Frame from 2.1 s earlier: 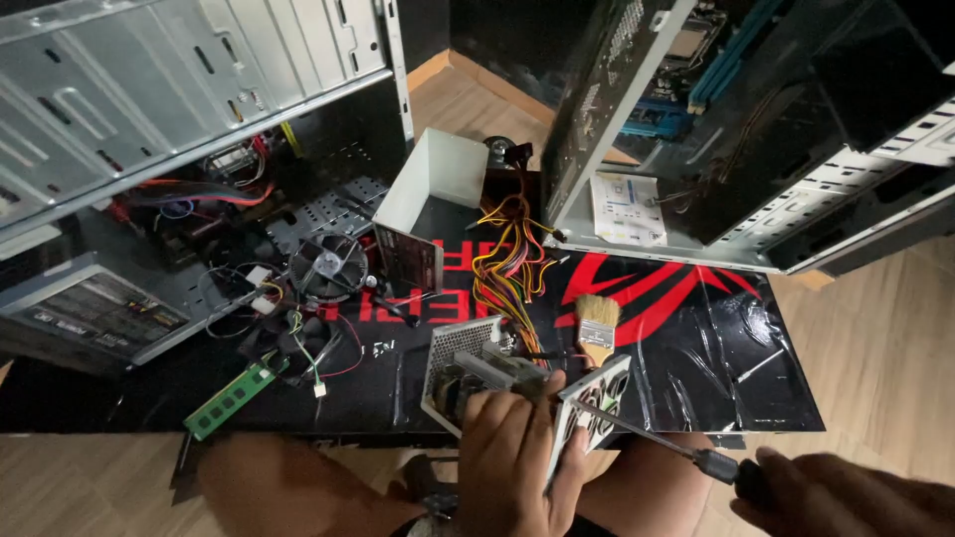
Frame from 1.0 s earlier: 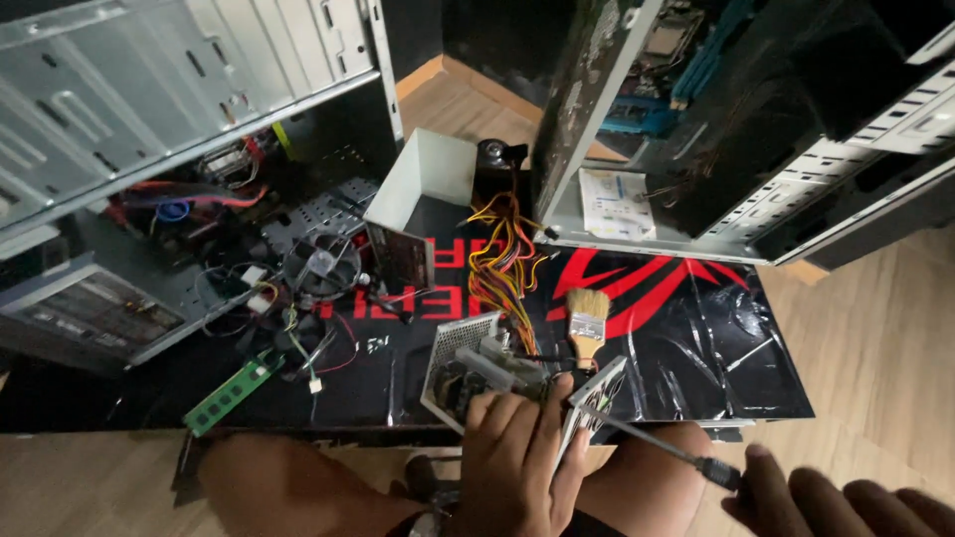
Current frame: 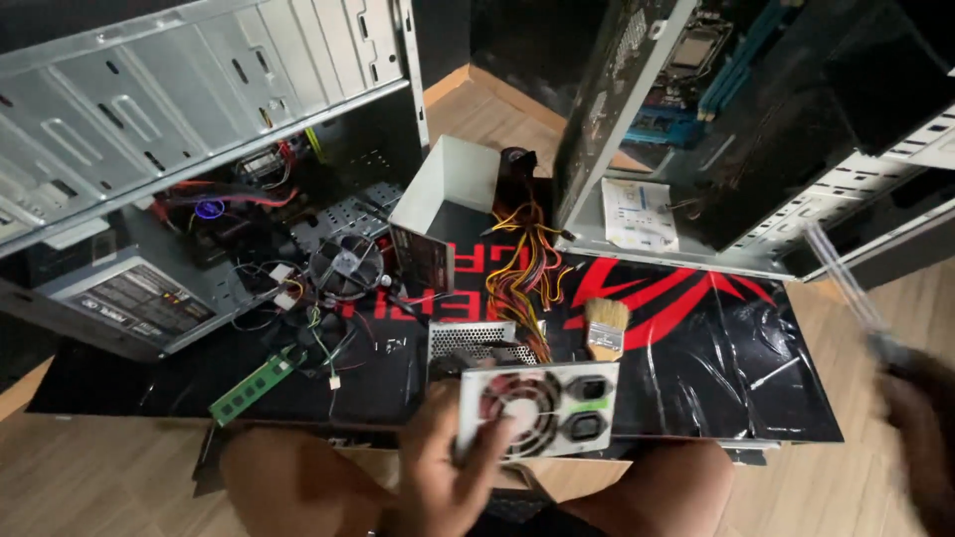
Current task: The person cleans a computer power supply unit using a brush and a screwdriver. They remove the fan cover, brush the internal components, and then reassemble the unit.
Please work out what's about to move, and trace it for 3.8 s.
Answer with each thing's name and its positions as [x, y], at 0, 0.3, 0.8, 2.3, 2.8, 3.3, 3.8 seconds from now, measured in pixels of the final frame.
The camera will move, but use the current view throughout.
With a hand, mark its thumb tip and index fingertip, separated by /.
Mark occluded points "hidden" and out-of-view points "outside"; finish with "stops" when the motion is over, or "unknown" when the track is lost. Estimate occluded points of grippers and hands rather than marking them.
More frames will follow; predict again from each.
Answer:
open grey power supply unit: [525, 394] [487, 402] [488, 394] [557, 375] [552, 369] [544, 380] [544, 376]
green-handled screwdriver: [883, 343] [715, 351] [707, 344] stops
wooden paintbrush with red tip: [604, 337] [604, 337] [604, 337] [720, 450] [718, 402] [684, 421] [656, 438]
left hand: [512, 420]/[498, 382] [456, 437]/[446, 382] [458, 422]/[448, 372] [571, 433]/[564, 314] [598, 445]/[576, 332] [562, 453]/[567, 333] [562, 430]/[532, 331]
right hand: [856, 379]/[851, 356] [712, 364]/[725, 350] [617, 367]/[613, 343] [661, 450]/[672, 415] [664, 423]/[644, 410] [648, 461]/[604, 432] [636, 461]/[589, 454]

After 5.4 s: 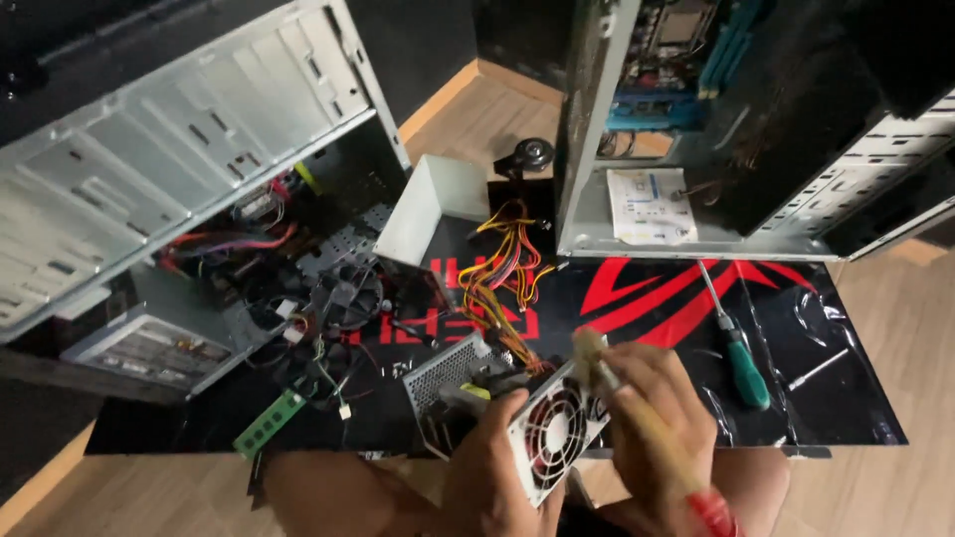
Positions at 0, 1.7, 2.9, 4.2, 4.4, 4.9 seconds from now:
open grey power supply unit: [515, 415] [499, 423] [509, 390] [519, 431] [513, 434] [496, 419]
wooden paintbrush with red tip: [645, 421] [611, 428] [635, 447] [727, 484] [661, 483] [624, 459]
left hand: [557, 476]/[516, 396] [530, 458]/[525, 404] [498, 460]/[437, 371] [504, 474]/[502, 463] [494, 480]/[504, 463] [459, 476]/[467, 448]
right hand: [617, 391]/[600, 375] [589, 410]/[594, 379] [602, 429]/[624, 397] [676, 490]/[653, 421] [593, 482]/[603, 427] [585, 479]/[586, 455]

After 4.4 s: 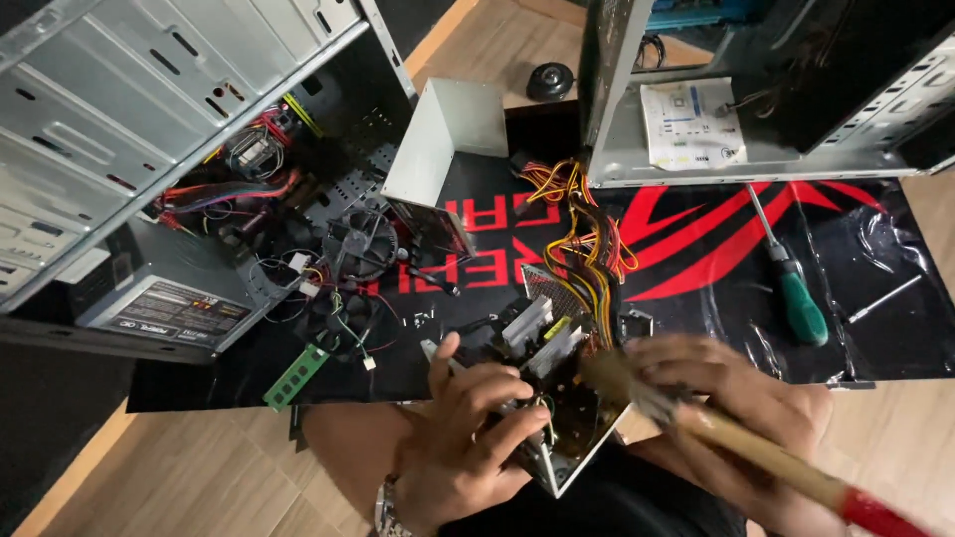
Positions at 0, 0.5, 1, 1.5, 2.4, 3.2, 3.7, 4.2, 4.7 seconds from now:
open grey power supply unit: [546, 379] [529, 365] [526, 371] [539, 354] [559, 366] [553, 356] [512, 354] [502, 353] [508, 364]
wooden paintbrush with red tip: [716, 428] [670, 403] [658, 447] [652, 441] [632, 409] [660, 441] [623, 459] [568, 433] [575, 440]
left hand: [526, 425]/[539, 410] [490, 423]/[499, 396] [489, 420]/[498, 385] [526, 412]/[515, 356] [561, 434]/[582, 387] [564, 437]/[570, 381] [493, 436]/[488, 361] [500, 428]/[476, 360] [500, 445]/[486, 369]
right hand: [637, 428]/[649, 370] [626, 424]/[626, 399] [629, 451]/[615, 423] [609, 441]/[597, 418] [589, 432]/[585, 433] [585, 453]/[580, 445] [539, 463]/[522, 426] [515, 403]/[520, 367] [529, 427]/[531, 380]

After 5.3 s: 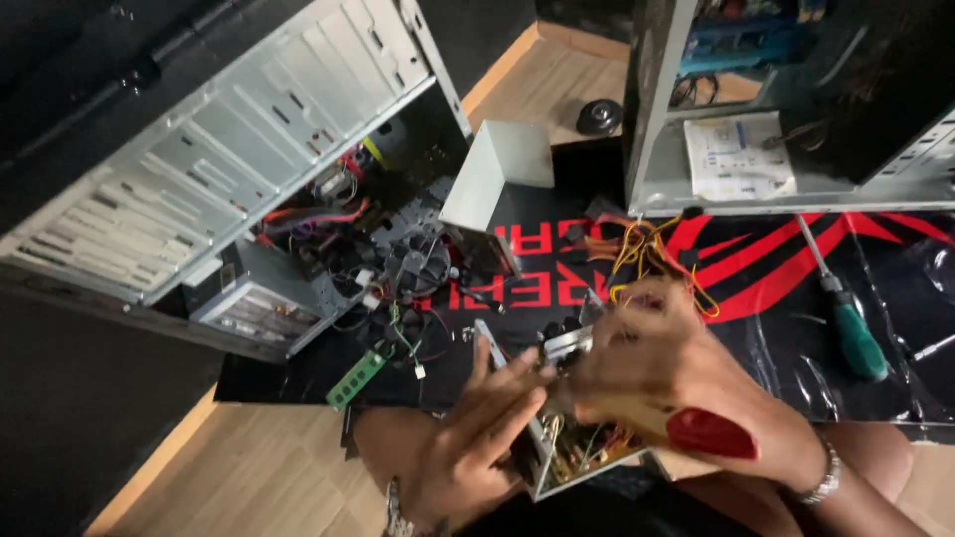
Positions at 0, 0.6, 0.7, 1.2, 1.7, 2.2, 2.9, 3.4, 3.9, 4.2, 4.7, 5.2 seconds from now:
open grey power supply unit: [564, 391] [556, 397] [555, 397] [568, 402] [568, 385] [562, 314] [577, 370] [577, 361] [589, 366] [599, 355] [596, 361] [576, 369]
wooden paintbrush with red tip: [634, 413] [614, 457] [606, 446] [794, 396] [759, 419] [729, 382] [722, 343] [708, 339] [726, 338] stops
left hand: [549, 453]/[529, 391] [533, 444]/[520, 390] [519, 448]/[521, 397] [528, 477]/[525, 420] [542, 449]/[545, 434] [538, 414]/[559, 401] [592, 466]/[598, 430] [574, 467]/[578, 424] [535, 348]/[533, 329] [607, 399]/[612, 377] [594, 447]/[574, 429] [566, 466]/[570, 445]
right hand: [570, 438]/[569, 439] [555, 435]/[542, 405] [553, 435]/[558, 416] [744, 384]/[753, 360] [738, 416]/[743, 363] [715, 373]/[731, 329] [768, 351]/[733, 293] [759, 344]/[736, 305] [761, 352]/[755, 322] [733, 422]/[736, 412] [656, 422]/[648, 406] [651, 398]/[649, 381]

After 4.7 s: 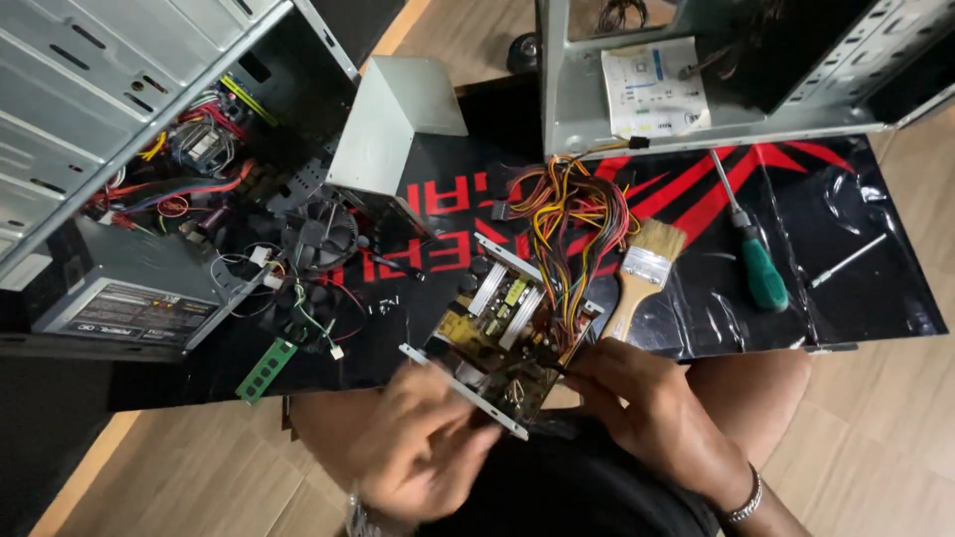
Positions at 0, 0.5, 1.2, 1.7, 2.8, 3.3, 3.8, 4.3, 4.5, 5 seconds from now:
open grey power supply unit: [501, 334] [486, 343] [458, 314] [442, 317] [425, 353] [422, 361] [413, 370] [411, 375] [410, 374] [418, 364]
left hand: [504, 425]/[482, 410] [490, 437]/[497, 413] [517, 396]/[441, 299] [487, 404]/[339, 272] [469, 446]/[293, 346] [468, 469]/[285, 357] [519, 434]/[288, 362] [505, 447]/[293, 374] [474, 446]/[287, 369] [452, 411]/[294, 363]
right hand: [572, 386]/[565, 370] [567, 362]/[564, 344] [563, 317]/[569, 330] [583, 328]/[577, 334] [551, 399]/[535, 391] [552, 400]/[535, 389] [539, 401]/[533, 413] [540, 417]/[546, 410] [544, 418]/[542, 406] [547, 415]/[539, 395]

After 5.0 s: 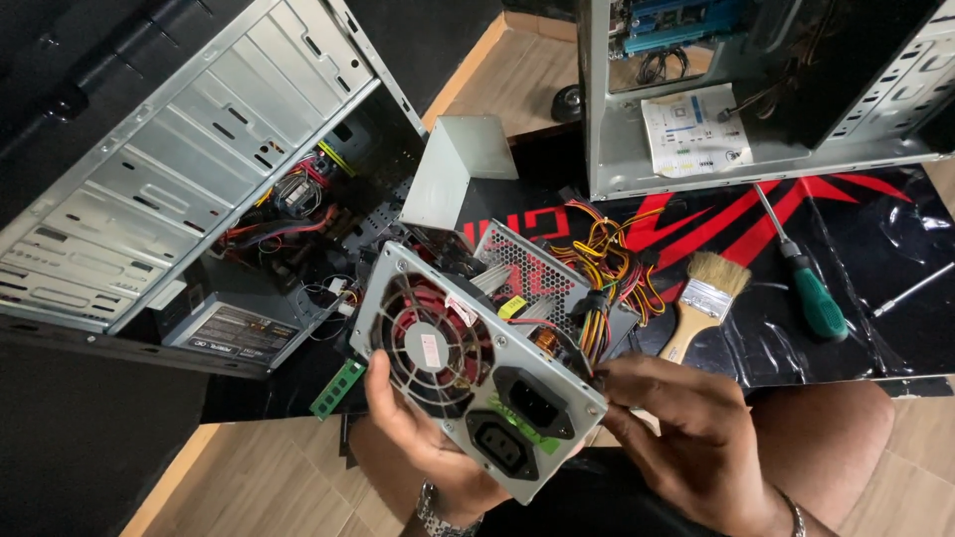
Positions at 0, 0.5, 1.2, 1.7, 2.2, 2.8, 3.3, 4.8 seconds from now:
open grey power supply unit: [488, 358] [490, 354] [487, 354] [493, 353] [510, 358] [507, 362] [509, 374] [502, 368]
left hand: [513, 409]/[378, 361] [539, 453]/[377, 351] [579, 432]/[374, 349] [553, 452]/[388, 330] [565, 465]/[411, 333] [564, 465]/[405, 346] [526, 439]/[395, 370] [532, 436]/[394, 365]
right hand: [601, 412]/[593, 396] [588, 402]/[586, 401] [599, 418]/[594, 403] [607, 469]/[584, 446] [594, 423]/[632, 440] [596, 428]/[605, 441] [601, 432]/[590, 436] [594, 411]/[590, 417]

